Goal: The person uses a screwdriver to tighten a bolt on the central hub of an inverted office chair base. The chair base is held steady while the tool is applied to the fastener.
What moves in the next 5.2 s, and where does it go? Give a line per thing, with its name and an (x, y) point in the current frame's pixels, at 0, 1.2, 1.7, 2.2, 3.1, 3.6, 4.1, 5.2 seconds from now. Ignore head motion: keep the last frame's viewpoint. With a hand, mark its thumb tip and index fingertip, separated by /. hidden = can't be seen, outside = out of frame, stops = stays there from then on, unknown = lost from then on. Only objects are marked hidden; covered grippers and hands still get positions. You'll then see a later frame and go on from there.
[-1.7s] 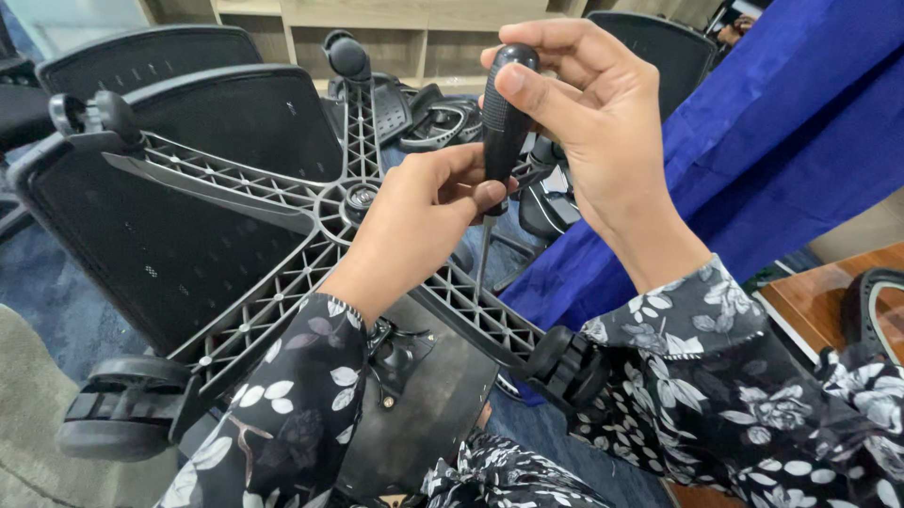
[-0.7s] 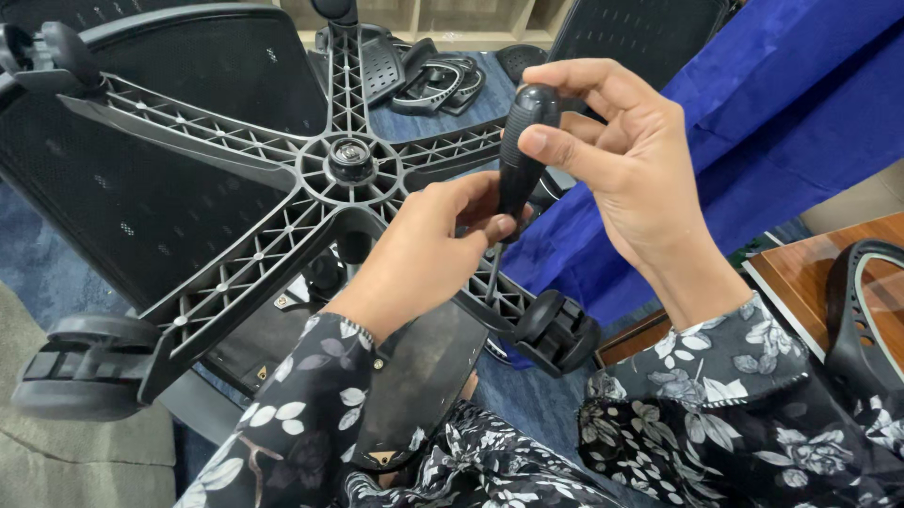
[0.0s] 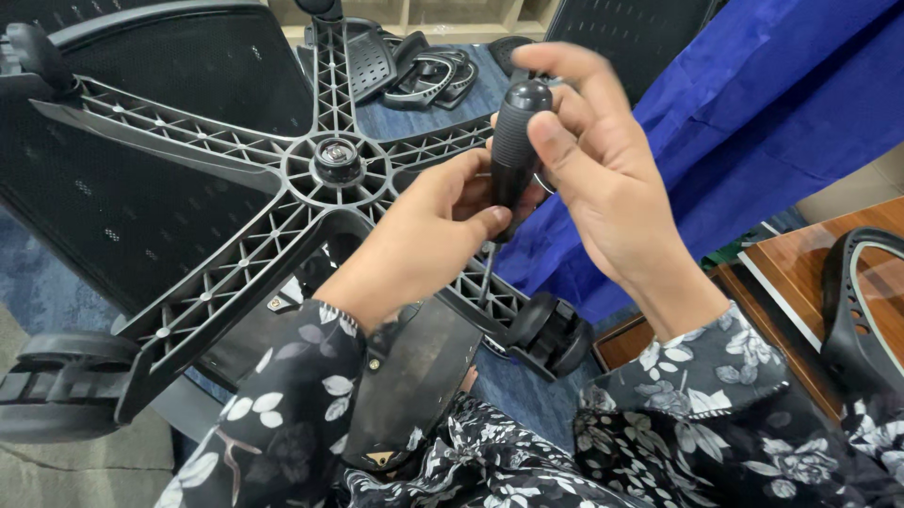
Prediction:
left hand: (510, 214)/(528, 158) (528, 234)/(513, 197) (515, 231)/(510, 197) (520, 203)/(534, 172) (520, 231)/(520, 200) (528, 223)/(522, 184) (539, 237)/(517, 207) (527, 208)/(535, 160)
right hand: (534, 117)/(521, 68) (543, 100)/(548, 89) (551, 102)/(536, 92) (561, 94)/(537, 59) (548, 86)/(503, 72) (558, 93)/(530, 76) (539, 120)/(552, 104) (564, 98)/(528, 69)

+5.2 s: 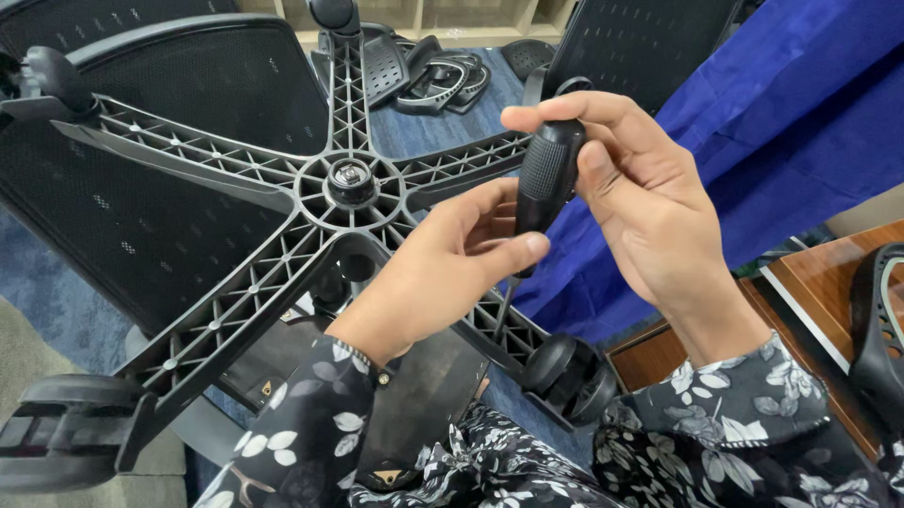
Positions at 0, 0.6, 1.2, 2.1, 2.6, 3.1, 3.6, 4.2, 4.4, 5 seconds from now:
black-handled screwdriver: (535, 214) (522, 225) (523, 229) (538, 223) (535, 226) (538, 223) (539, 228) (533, 226) (536, 239) (544, 230)
left hand: (543, 245)/(551, 192) (542, 267)/(513, 227) (551, 251)/(533, 208) (550, 247)/(526, 205) (541, 260)/(537, 233) (559, 250)/(559, 208) (554, 262)/(534, 227) (533, 256)/(551, 210) (560, 273)/(535, 239) (535, 257)/(539, 207)
right hand: (584, 138)/(545, 105) (567, 165)/(529, 127) (520, 191)/(516, 131) (562, 189)/(553, 124) (581, 184)/(545, 124) (555, 204)/(545, 125) (550, 210)/(543, 135) (587, 192)/(569, 143) (534, 195)/(584, 144) (596, 166)/(560, 120)

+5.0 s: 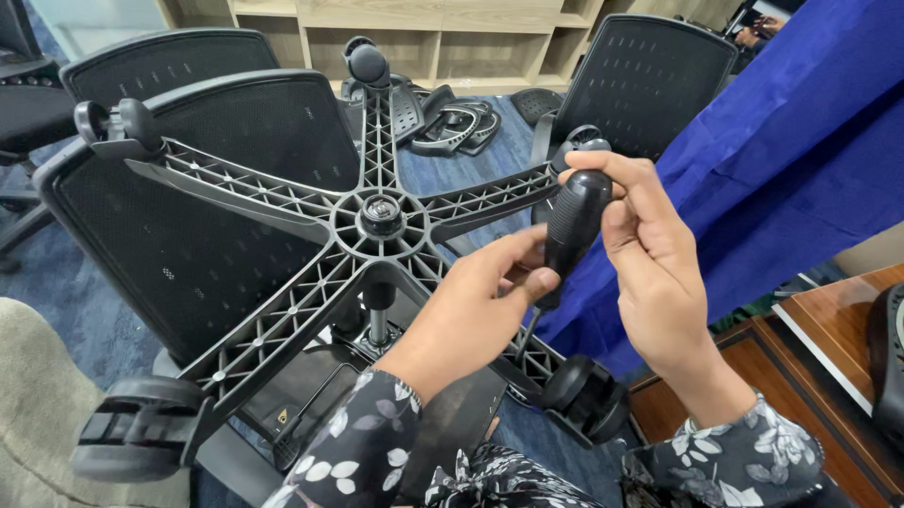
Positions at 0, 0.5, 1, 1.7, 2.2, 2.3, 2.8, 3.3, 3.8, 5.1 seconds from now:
black-handled screwdriver: (561, 255) (553, 263) (543, 257) (535, 241) (554, 247) (555, 243) (566, 249) (573, 253) (552, 255) (547, 258)
left hand: (551, 280)/(554, 236) (566, 301)/(531, 286) (565, 291)/(559, 248) (550, 271)/(528, 228) (555, 239)/(567, 175) (561, 245)/(558, 196) (552, 230)/(563, 164) (613, 264)/(571, 210) (584, 244)/(582, 173) (553, 267)/(565, 155)
right hand: (608, 198)/(575, 159) (573, 222)/(556, 170) (574, 215)/(560, 171) (517, 258)/(549, 176) (581, 211)/(583, 161) (588, 221)/(571, 165) (604, 223)/(592, 165) (604, 215)/(587, 173) (580, 242)/(597, 178) (589, 214)/(564, 172)

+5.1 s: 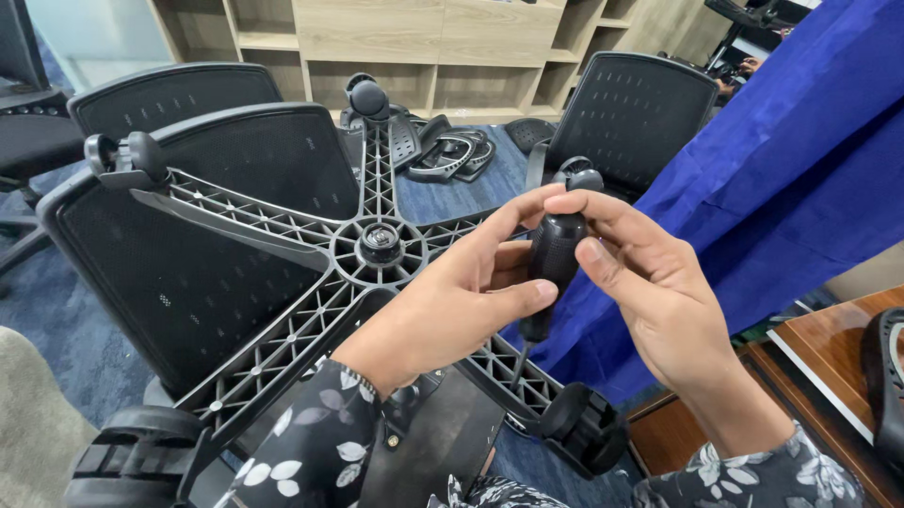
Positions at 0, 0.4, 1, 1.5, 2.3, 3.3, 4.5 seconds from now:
left hand: (551, 297)/(560, 189) (580, 314)/(555, 219) (590, 317)/(548, 227) (569, 287)/(557, 216) (580, 298)/(543, 257) (573, 289)/(548, 188) (593, 299)/(535, 257)
right hand: (584, 246)/(560, 206) (557, 260)/(556, 230) (584, 247)/(541, 226) (606, 222)/(571, 203) (560, 266)/(556, 220) (574, 232)/(540, 203) (551, 254)/(569, 228)

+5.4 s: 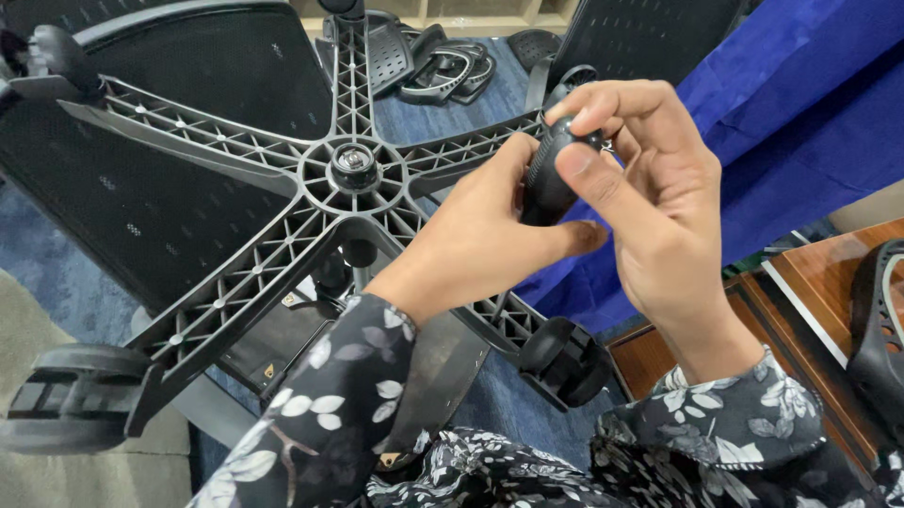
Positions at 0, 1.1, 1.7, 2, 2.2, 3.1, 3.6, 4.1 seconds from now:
black-handled screwdriver: (542, 206) (557, 216) (556, 211) (560, 204) (553, 200) (552, 187) (539, 196) (521, 198)
left hand: (597, 236)/(553, 187) (573, 249)/(577, 196) (573, 257)/(533, 227) (557, 247)/(549, 219) (544, 242)/(550, 219) (542, 228)/(546, 183) (564, 243)/(512, 239) (538, 231)/(532, 204)
right hand: (575, 155)/(586, 135) (623, 140)/(574, 115) (594, 148)/(578, 116) (618, 129)/(591, 109) (610, 123)/(581, 110) (593, 109)/(571, 80) (551, 131)/(548, 96) (559, 130)/(522, 94)

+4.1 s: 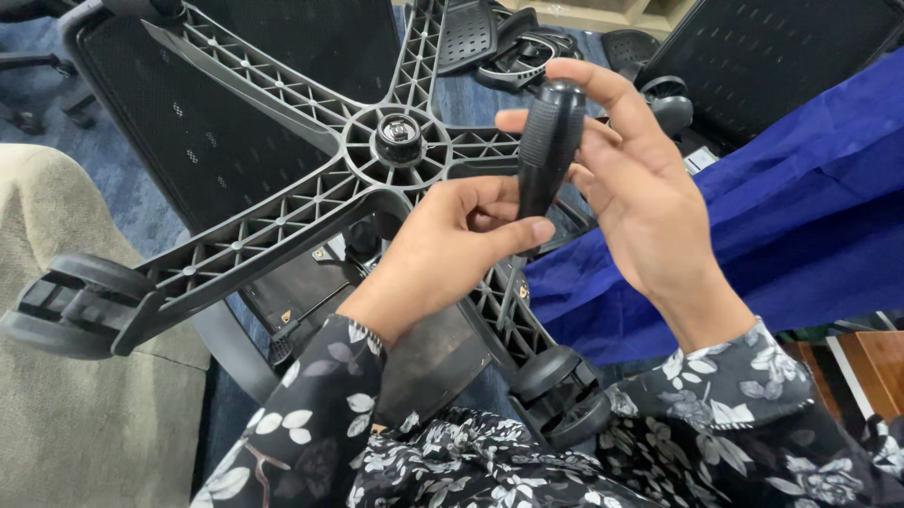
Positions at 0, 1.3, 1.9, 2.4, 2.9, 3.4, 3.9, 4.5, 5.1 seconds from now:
black-handled screwdriver: (537, 193) (557, 206) (558, 200) (565, 195) (561, 208) (544, 205) (529, 210) (528, 221) (550, 218)
left hand: (550, 232)/(553, 203) (569, 250)/(575, 229) (572, 261)/(540, 239) (563, 239)/(583, 183) (583, 260)/(547, 227) (572, 253)/(556, 228) (525, 243)/(541, 217) (539, 256)/(571, 234) (590, 270)/(529, 247)
right hand: (587, 124)/(558, 77) (637, 141)/(600, 106) (619, 141)/(599, 85) (591, 164)/(598, 86) (591, 151)/(629, 79) (622, 137)/(587, 71) (572, 172)/(531, 117) (581, 179)/(548, 122) (589, 182)/(591, 130)

